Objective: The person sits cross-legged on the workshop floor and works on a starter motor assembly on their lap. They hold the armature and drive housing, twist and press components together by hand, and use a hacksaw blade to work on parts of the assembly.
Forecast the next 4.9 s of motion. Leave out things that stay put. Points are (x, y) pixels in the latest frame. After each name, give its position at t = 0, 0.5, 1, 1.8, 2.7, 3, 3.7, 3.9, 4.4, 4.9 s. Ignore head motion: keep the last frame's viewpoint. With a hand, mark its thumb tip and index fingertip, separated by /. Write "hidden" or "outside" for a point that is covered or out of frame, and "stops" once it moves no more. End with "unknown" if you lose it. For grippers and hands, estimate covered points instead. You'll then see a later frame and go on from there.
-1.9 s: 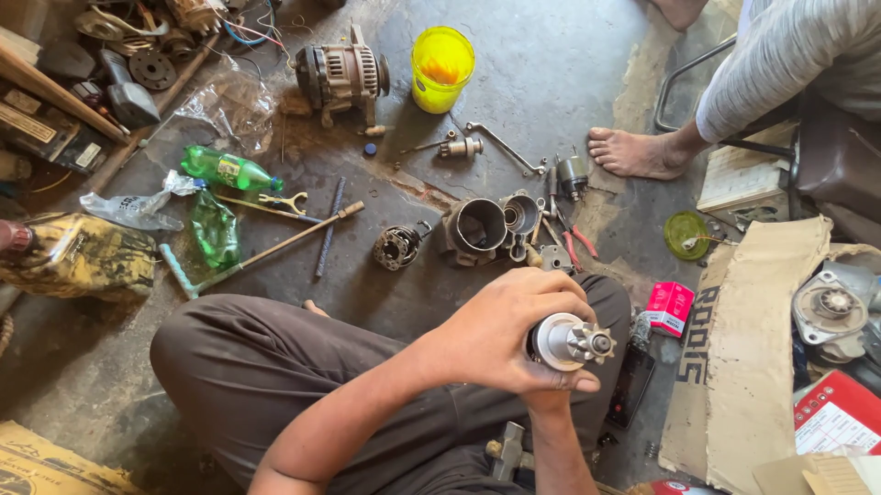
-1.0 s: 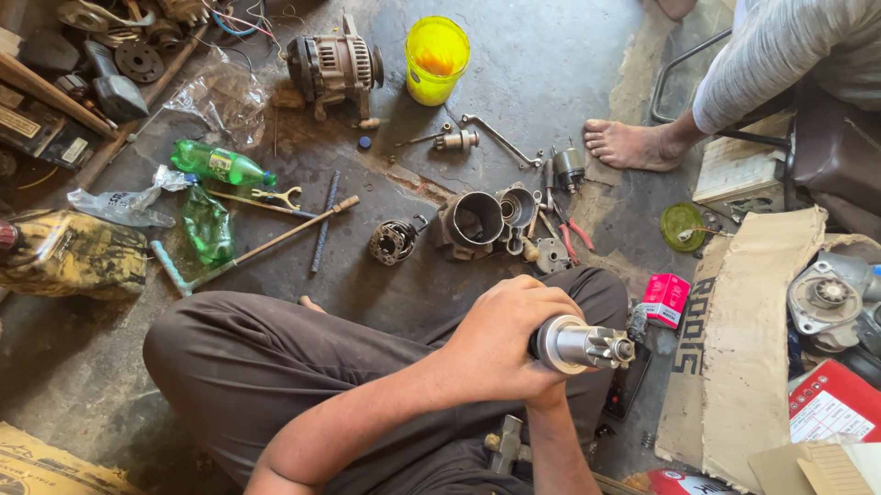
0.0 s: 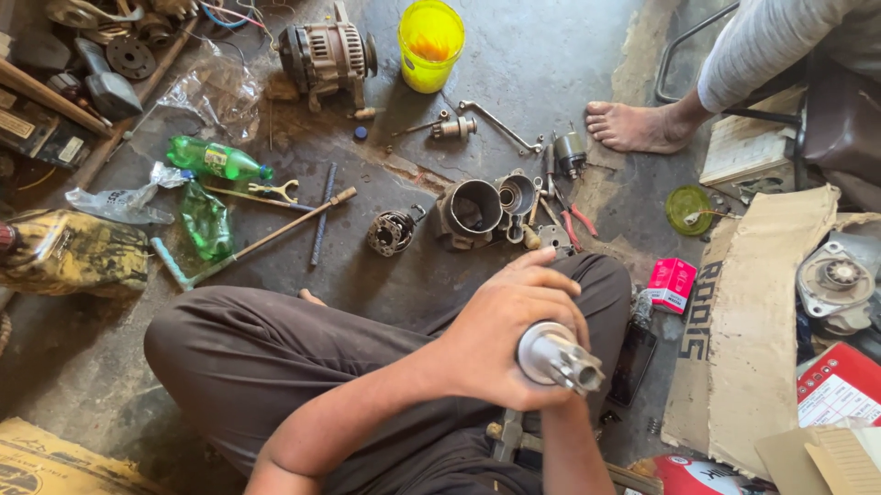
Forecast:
starter motor armature with pinion gear: (542, 352) (515, 299) (662, 220) (685, 140) (673, 108) (629, 157) (614, 179) (612, 178) (603, 177) (577, 175)
left hand: (563, 388)/(571, 351) (550, 302)/(551, 294) (469, 337)/(454, 304) (472, 362)/(458, 331) (420, 353)/(403, 329) (246, 337)/(144, 324) (231, 335)/(157, 337) (230, 335)/(160, 337) (239, 331)/(169, 329) (253, 302)/(205, 279)
right hand: (533, 339)/(543, 295) (501, 343)/(500, 299) (681, 243)/(632, 215) (682, 136)/(699, 119) (667, 104)/(699, 80) (637, 140)/(660, 121) (619, 165)/(617, 157) (616, 168)/(613, 161) (590, 180)/(619, 171) (577, 168)/(604, 166)

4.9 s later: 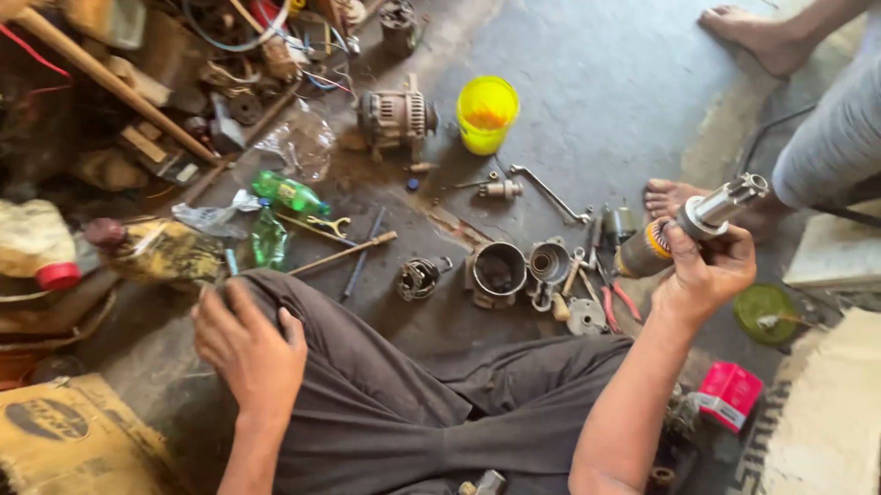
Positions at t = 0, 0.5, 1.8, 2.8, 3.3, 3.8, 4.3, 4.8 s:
starter motor armature with pinion gear: (674, 232) (482, 337) (551, 212) (570, 263) (597, 268) (615, 283) (629, 281) (702, 394)
small dark piece of sandpaper: hidden hidden hidden (616, 340) (636, 348) (655, 357) (659, 364) (729, 419)
left hand: (292, 307)/(252, 275) (509, 385)/(516, 342) (555, 202)/(582, 212) (589, 267)/(596, 264) (626, 267)/(622, 260) (643, 275)/(630, 268) (661, 290)/(648, 269) (764, 433)/(727, 407)
right hand: (676, 224)/(714, 227) (554, 353)/(567, 326) (618, 328)/(638, 310) (595, 332)/(618, 319) (620, 332)/(644, 323) (638, 343)/(658, 333) (680, 346)/(670, 344) (710, 430)/(693, 392)

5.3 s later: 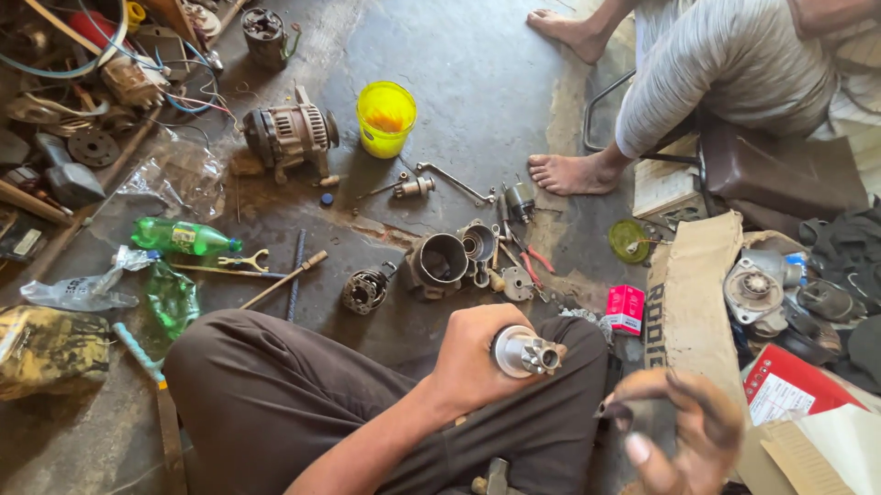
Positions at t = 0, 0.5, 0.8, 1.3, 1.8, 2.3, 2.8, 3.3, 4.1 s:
starter motor armature with pinion gear: (509, 353) (463, 302) (446, 302) (446, 296) (450, 300) (451, 298) (446, 302) (442, 315) (440, 326)
small dark piece of sandpaper: (618, 414) (630, 356) (528, 367) (503, 352) (499, 353) (509, 351) (493, 360) (492, 381) hidden
left hand: (559, 358)/(529, 340) (465, 258)/(462, 273) (445, 251)/(439, 272) (449, 250)/(443, 263) (455, 259)/(449, 271) (456, 263)/(453, 270) (451, 268)/(447, 278) (449, 279)/(441, 292) (450, 292)/(440, 304)
right hand: (638, 436)/(682, 367) (609, 364)/(639, 341) (512, 365)/(526, 349) (487, 352)/(494, 333) (496, 329)/(507, 331) (494, 339)/(501, 339) (486, 354)/(488, 343) (484, 368)/(494, 363) (480, 376)/(486, 373)

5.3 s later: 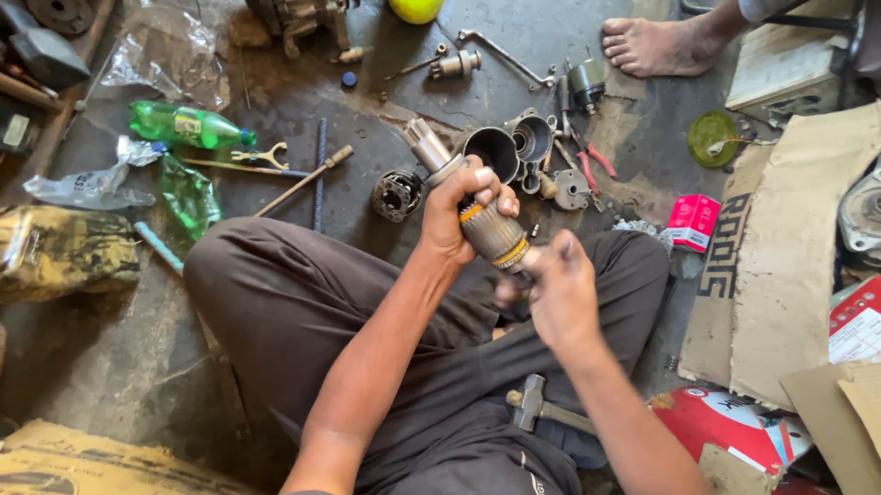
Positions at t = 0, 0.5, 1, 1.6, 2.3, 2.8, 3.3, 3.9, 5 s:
starter motor armature with pinion gear: (476, 212) (481, 210) (484, 210) (477, 215) (479, 209) (482, 211) (475, 210) (471, 211) (502, 200)
small dark piece of sandpaper: hidden (545, 273) (531, 277) (528, 287) (529, 269) (526, 271) (524, 273) (541, 277) (543, 266)
left hand: (484, 171)/(470, 184) (487, 173)/(475, 183) (493, 174)/(481, 187) (490, 184)/(475, 194) (485, 171)/(471, 184) (488, 178)/(475, 190) (482, 175)/(467, 188) (477, 175)/(462, 191) (513, 155)/(517, 181)
right hand: (522, 251)/(528, 253) (526, 259)/(536, 260) (521, 275)/(523, 264) (519, 269)/(530, 263) (514, 272)/(525, 260) (538, 268)/(553, 265) (512, 279)/(523, 280) (533, 253)/(536, 256) (527, 274)/(540, 276)

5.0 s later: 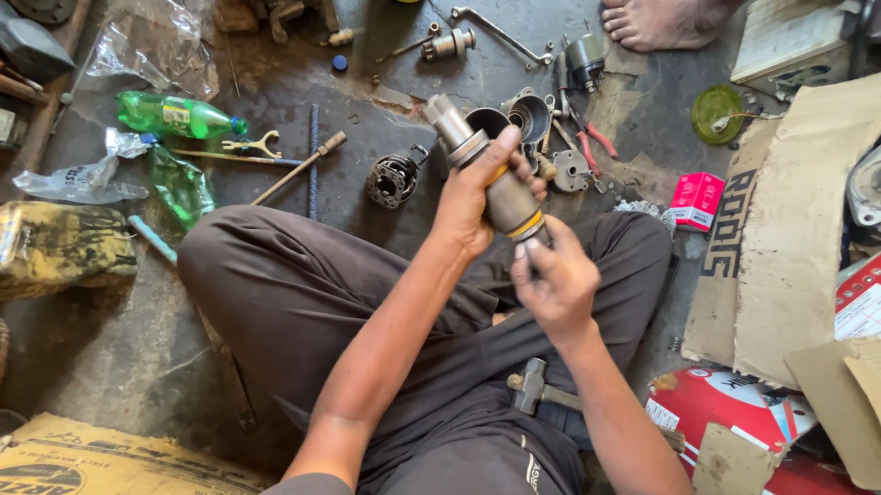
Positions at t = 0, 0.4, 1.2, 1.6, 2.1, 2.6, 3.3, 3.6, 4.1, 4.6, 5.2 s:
starter motor armature with pinion gear: (494, 179) (489, 181) (479, 179) (481, 182) (477, 182) (480, 184) (479, 185) (481, 186) (476, 188) (472, 187) (484, 189)
small dark piece of sandpaper: (537, 245) (542, 259) (518, 244) (518, 245) (518, 257) (539, 252) (537, 255) (527, 255) (536, 260) stops
left hand: (504, 131)/(509, 158) (492, 137)/(491, 165) (483, 136)/(485, 163) (484, 140)/(487, 166) (483, 140)/(485, 167) (486, 140)/(487, 166) (485, 141)/(486, 166) (486, 145)/(487, 171) (482, 149)/(482, 173) (471, 146)/(476, 173) (487, 152)/(491, 170)
right hand: (521, 253)/(533, 254) (530, 241)/(551, 245) (509, 244)/(519, 243) (512, 240)/(523, 244) (514, 231)/(531, 235) (521, 238)/(531, 237) (527, 233)/(538, 235) (512, 253)/(528, 254) (524, 239)/(541, 240) (512, 246)/(534, 233) (521, 258)/(529, 252)

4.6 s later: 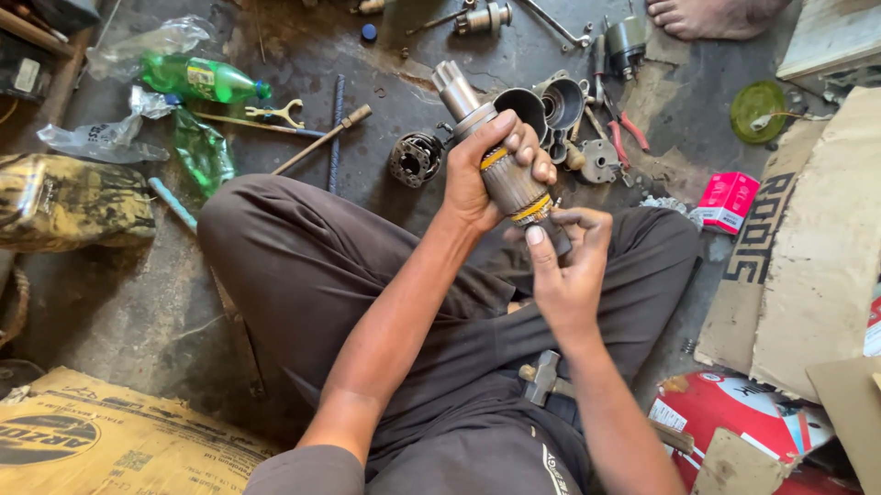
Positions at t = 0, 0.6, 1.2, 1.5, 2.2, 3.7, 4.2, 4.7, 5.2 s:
starter motor armature with pinion gear: (500, 159) (511, 163) (505, 169) (504, 169) (526, 171) (515, 182) (513, 180) (529, 172) (529, 180)
small dark piece of sandpaper: (556, 239) (558, 245) (549, 249) (549, 250) (566, 241) (573, 260) (556, 258) (565, 251) (579, 256)
left hand: (503, 114)/(505, 144) (518, 123)/(520, 143) (510, 131)/(512, 154) (508, 131)/(510, 155) (536, 118)/(533, 145) (521, 129)/(517, 161) (518, 128)/(514, 161) (544, 136)/(549, 153) (542, 137)/(539, 162)
right hand: (537, 225)/(561, 214) (545, 239)/(555, 233) (542, 231)/(559, 238) (543, 232)/(556, 232) (548, 244)/(558, 236) (557, 246)/(568, 242) (556, 244)/(572, 247) (546, 252)/(559, 251) (567, 236)/(577, 244)

